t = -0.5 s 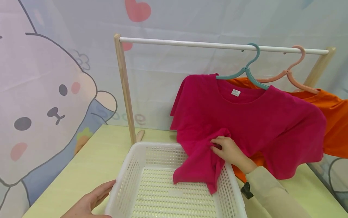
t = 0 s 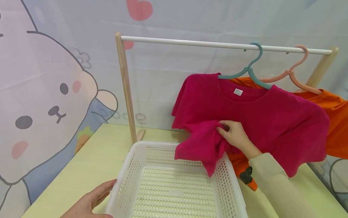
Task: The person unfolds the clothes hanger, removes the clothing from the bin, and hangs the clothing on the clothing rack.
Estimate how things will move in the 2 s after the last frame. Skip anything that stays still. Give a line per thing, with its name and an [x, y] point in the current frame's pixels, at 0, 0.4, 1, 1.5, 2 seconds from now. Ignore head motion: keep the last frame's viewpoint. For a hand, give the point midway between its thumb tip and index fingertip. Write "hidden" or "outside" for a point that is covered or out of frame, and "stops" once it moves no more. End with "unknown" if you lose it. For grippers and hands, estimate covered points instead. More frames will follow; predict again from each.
right hand: [214, 125] [220, 110] [222, 106] [215, 120] unknown

